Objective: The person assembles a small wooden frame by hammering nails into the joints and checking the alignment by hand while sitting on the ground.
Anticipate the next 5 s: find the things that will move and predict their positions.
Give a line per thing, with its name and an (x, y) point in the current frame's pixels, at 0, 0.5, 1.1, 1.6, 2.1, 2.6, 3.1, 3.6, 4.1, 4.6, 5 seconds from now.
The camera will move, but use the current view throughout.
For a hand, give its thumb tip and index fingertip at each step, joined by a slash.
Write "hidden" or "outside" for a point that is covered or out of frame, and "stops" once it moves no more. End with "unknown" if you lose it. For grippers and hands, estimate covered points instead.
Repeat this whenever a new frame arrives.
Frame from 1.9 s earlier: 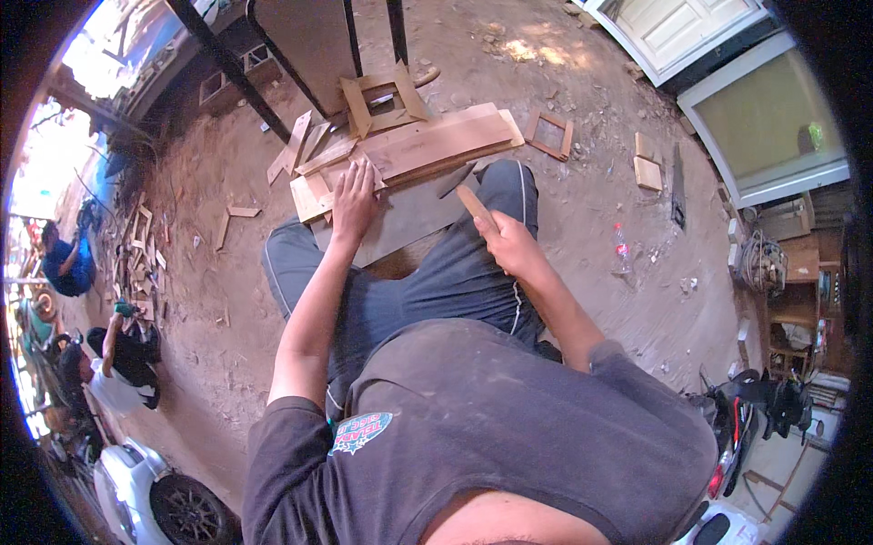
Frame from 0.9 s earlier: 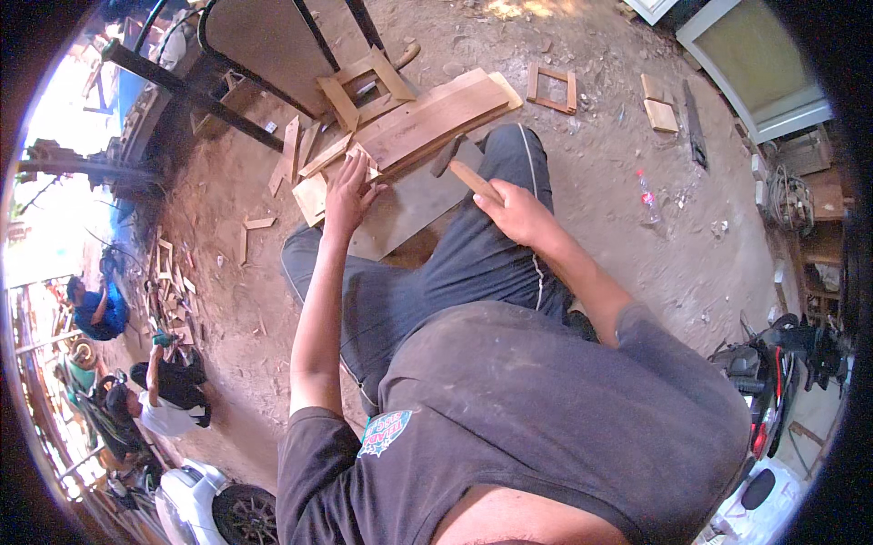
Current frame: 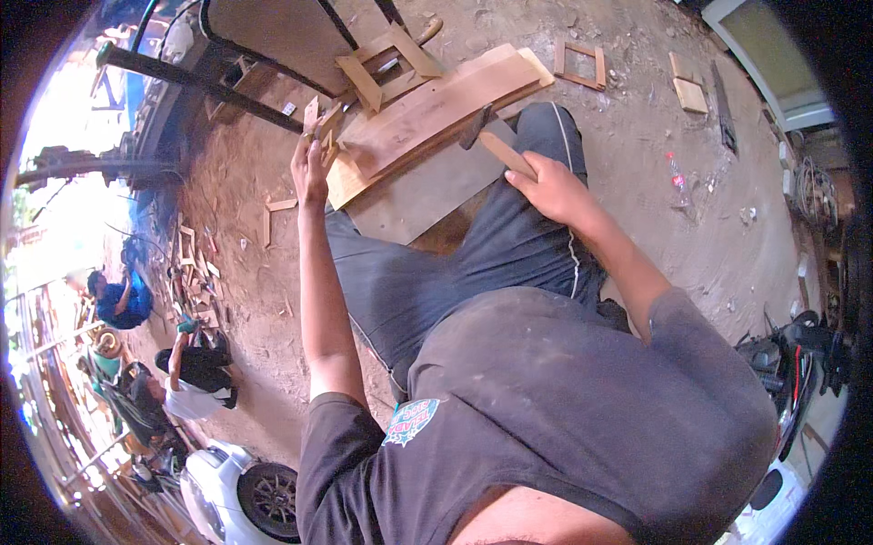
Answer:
wooden-handled hammer: (507, 155) (506, 158) (504, 149) (443, 124) (437, 119) (436, 124) (454, 120) (514, 128) (507, 137) (504, 137) (498, 140)
small pale wooden frame: (325, 134) (329, 134) (370, 145) (372, 158) (377, 161) (378, 160) (378, 158) (368, 152) (368, 152) (373, 146) (377, 146)
left hand: (315, 139)/(319, 122) (327, 141)/(330, 121) (399, 161)/(380, 128) (419, 168)/(391, 133) (423, 170)/(394, 131) (419, 169)/(395, 131) (418, 172)/(396, 130) (378, 198)/(337, 179) (360, 183)/(364, 185) (357, 178)/(364, 181) (369, 176)/(378, 185)
right hand: (509, 173)/(525, 172) (507, 178)/(523, 174) (507, 164)/(524, 168) (459, 130)/(470, 119) (450, 126)/(460, 117) (450, 126)/(463, 116) (465, 125)/(474, 116) (523, 138)/(542, 143) (516, 146)/(531, 149) (511, 145)/(525, 146) (508, 148)/(522, 148)

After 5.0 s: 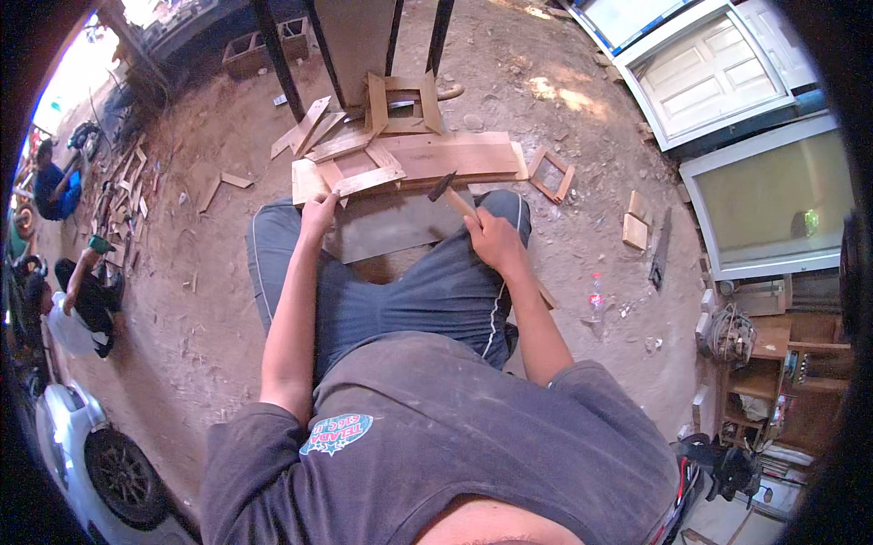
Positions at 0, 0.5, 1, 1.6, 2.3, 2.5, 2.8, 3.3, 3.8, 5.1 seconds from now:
wooden-handled hammer: (462, 207) (467, 209) (461, 209) (429, 180) (432, 189) (433, 187) (438, 190) (435, 191) stops
left hand: (336, 189)/(337, 202) (334, 188)/(332, 204) (390, 192)/(369, 152) (406, 200)/(382, 155) (402, 205)/(382, 156) (401, 208)/(383, 157) (400, 213)/(383, 158) unknown
right hand: (468, 217)/(478, 222) (471, 217)/(484, 224) (465, 219)/(479, 220) (439, 188)/(449, 184) (447, 191)/(449, 180) (451, 191)/(448, 179) (457, 192)/(454, 181) (449, 197)/(450, 187) stops

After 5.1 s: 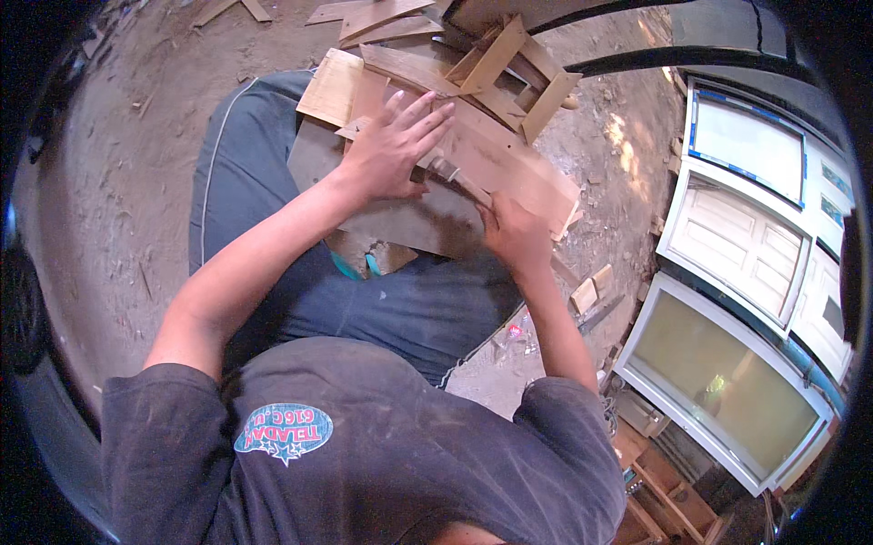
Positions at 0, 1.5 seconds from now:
wooden-handled hammer: (475, 189) (494, 189)
right hand: (484, 209)/(493, 199) (495, 208)/(511, 215)

